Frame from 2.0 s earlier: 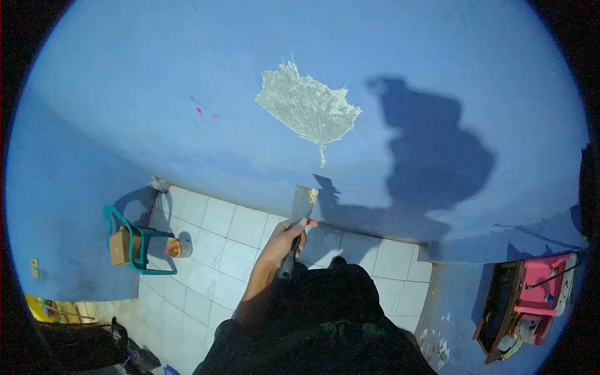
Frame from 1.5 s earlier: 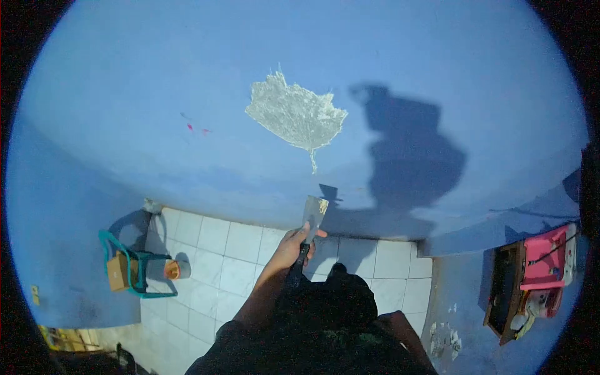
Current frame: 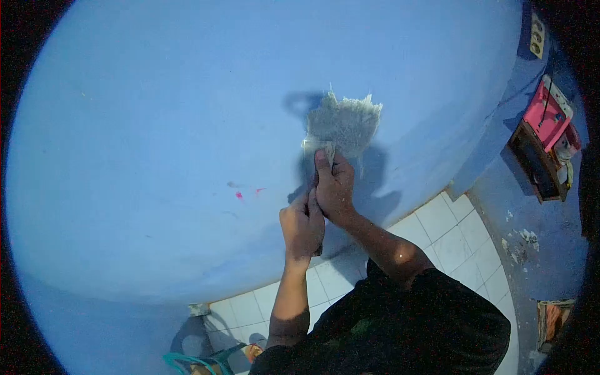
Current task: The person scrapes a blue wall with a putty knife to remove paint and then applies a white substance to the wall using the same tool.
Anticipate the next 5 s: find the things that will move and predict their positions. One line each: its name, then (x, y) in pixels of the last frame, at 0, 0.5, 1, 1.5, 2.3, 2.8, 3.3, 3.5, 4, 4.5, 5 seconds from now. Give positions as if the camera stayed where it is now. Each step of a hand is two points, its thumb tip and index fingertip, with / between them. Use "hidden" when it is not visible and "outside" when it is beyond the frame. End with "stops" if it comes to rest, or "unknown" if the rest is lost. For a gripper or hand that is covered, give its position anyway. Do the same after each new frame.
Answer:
putty knife with black handle: (317, 195) (312, 195) (316, 187) (318, 192) (318, 189) (314, 195) (315, 182) (317, 185) (309, 203) (307, 195) (307, 201)
left hand: (312, 193)/(313, 195) (310, 190)/(312, 196) (315, 180)/(319, 192) (315, 181)/(322, 199) (311, 178)/(321, 195) (310, 179)/(318, 195) (310, 176)/(317, 194) (312, 173)/(320, 190) (303, 185)/(314, 199) stops
right hand: (320, 151)/(314, 158) (319, 151)/(312, 157) (322, 142)/(317, 147) (321, 145)/(318, 154) (320, 142)/(318, 153) (319, 147)/(316, 155) (321, 140)/(320, 152) (321, 137)/(318, 145) (315, 149)/(310, 157) (316, 141)/(311, 149) (318, 144)/(310, 151)

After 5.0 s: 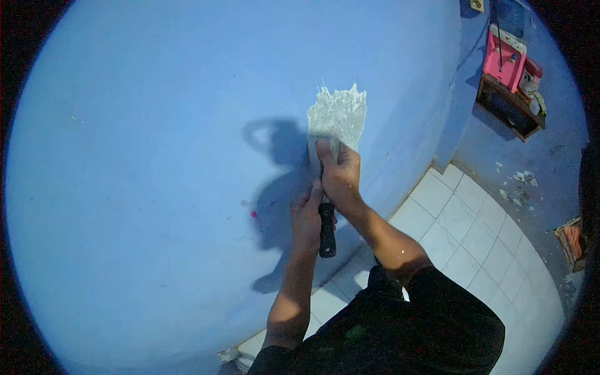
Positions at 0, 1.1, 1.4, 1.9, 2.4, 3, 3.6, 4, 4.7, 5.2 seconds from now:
putty knife with black handle: (325, 198) (328, 193) (326, 192) (329, 183) (330, 179) (329, 179) (330, 173) (347, 249) (370, 294) (376, 304)
left hand: (315, 180)/(327, 193) (320, 178)/(331, 188) (317, 176)/(329, 188) (319, 170)/(333, 185) (318, 164)/(333, 178) (317, 161)/(334, 180) (315, 159)/(335, 173) (341, 237)/(350, 244) (375, 290)/(374, 290) (374, 300)/(377, 300)
right hand: (322, 138)/(315, 149) (321, 136)/(315, 145) (320, 133)/(315, 144) (320, 125)/(317, 140) (321, 115)/(315, 129) (318, 117)/(318, 133) (319, 114)/(317, 131) (341, 214)/(345, 222) (376, 280)/(377, 285) (399, 308)/(401, 309)

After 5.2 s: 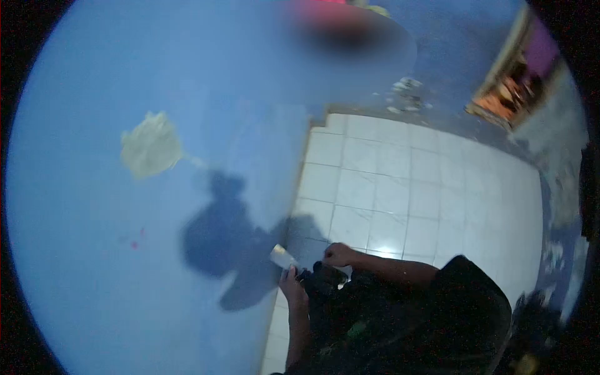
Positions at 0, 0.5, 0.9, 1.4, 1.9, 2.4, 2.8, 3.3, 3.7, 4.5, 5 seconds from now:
putty knife with black handle: (296, 271) (237, 256) (187, 214) (168, 201) (168, 202) (168, 201) (166, 203) (166, 207) (166, 207) (166, 202) (167, 201)
left hand: (290, 268)/(295, 267) (229, 250)/(238, 250) (183, 211)/(193, 214) (161, 197)/(175, 202) (161, 198)/(174, 205) (157, 195)/(171, 200) (155, 197)/(170, 202) (156, 197)/(171, 207) (155, 193)/(170, 205) (155, 193)/(170, 200) (156, 191)/(171, 198)
right hand: (324, 263)/(330, 261) (291, 238)/(297, 242) (170, 191)/(172, 198) (152, 174)/(154, 180) (149, 177)/(150, 183) (151, 175)/(153, 179) (148, 177)/(152, 184) (148, 176)/(153, 187) stops

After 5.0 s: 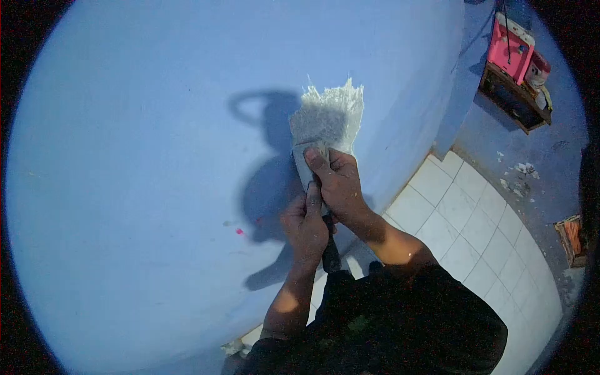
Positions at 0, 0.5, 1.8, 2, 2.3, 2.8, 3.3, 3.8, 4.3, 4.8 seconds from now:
putty knife with black handle: (322, 208) (323, 206) (325, 197) (325, 196) (323, 186) (329, 196) (325, 195) (328, 198) (330, 204) (353, 267)
left hand: (313, 187)/(326, 204) (314, 183)/(327, 202) (316, 170)/(329, 186) (312, 173)/(329, 190) (311, 163)/(326, 181) (312, 171)/(327, 181) (309, 169)/(324, 183) (311, 171)/(326, 185) (315, 175)/(330, 187) (349, 252)/(348, 254)
right hand: (310, 154)/(308, 170) (309, 148)/(306, 164) (311, 136)/(309, 157) (310, 136)/(309, 155) (312, 124)/(307, 145) (310, 132)/(314, 153) (308, 132)/(306, 147) (306, 133)/(306, 155) (308, 134)/(308, 153) (360, 226)/(362, 233)

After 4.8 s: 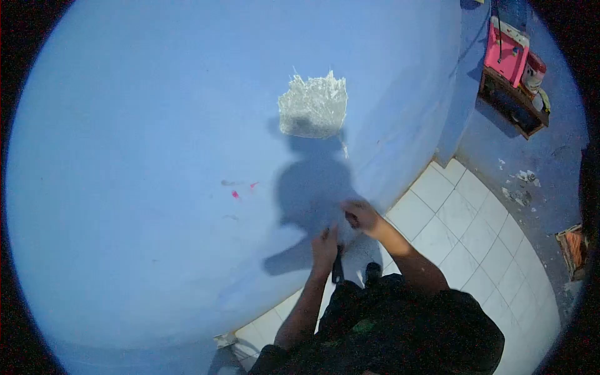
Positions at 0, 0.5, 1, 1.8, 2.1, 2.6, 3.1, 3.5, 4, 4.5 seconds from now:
putty knife with black handle: (337, 246) (330, 321) (362, 293) (382, 209) (322, 170) (301, 161) (296, 156) (303, 160) (294, 157) (286, 157)
left hand: (334, 229)/(334, 233) (325, 310)/(332, 317) (362, 287)/(363, 288) (369, 193)/(365, 205) (316, 152)/(314, 165) (301, 136)/(301, 137) (296, 131)/(302, 139) (300, 140)/(297, 152) (292, 137)/(295, 150) (285, 134)/(282, 152)
right hand: (346, 206)/(348, 214) (442, 311)/(442, 312) (439, 285)/(436, 291) (386, 220)/(378, 231) (326, 179)/(314, 193) (311, 159)/(292, 184) (308, 158)/(293, 184) (311, 155)/(304, 172) (303, 107)/(293, 116) (300, 105)/(290, 110)

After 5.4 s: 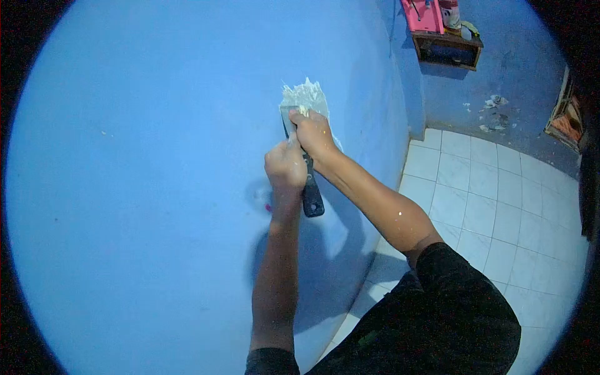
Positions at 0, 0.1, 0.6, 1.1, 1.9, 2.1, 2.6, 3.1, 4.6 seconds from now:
putty knife with black handle: (304, 157) (298, 153) (307, 145) (308, 154) (317, 154) (314, 149) (315, 148) (314, 145) (308, 143)
left hand: (294, 134)/(301, 147) (294, 130)/(298, 143) (299, 122)/(303, 138) (302, 136)/(309, 149) (308, 133)/(312, 152) (305, 135)/(312, 153) (304, 135)/(311, 152) (303, 127)/(310, 146) (298, 127)/(306, 145)
right hand: (293, 111)/(291, 118) (293, 109)/(291, 115) (295, 103)/(293, 113) (294, 105)/(294, 120) (297, 104)/(298, 118) (297, 105)/(296, 118) (296, 105)/(297, 120) (296, 99)/(296, 112) (294, 97)/(294, 111)

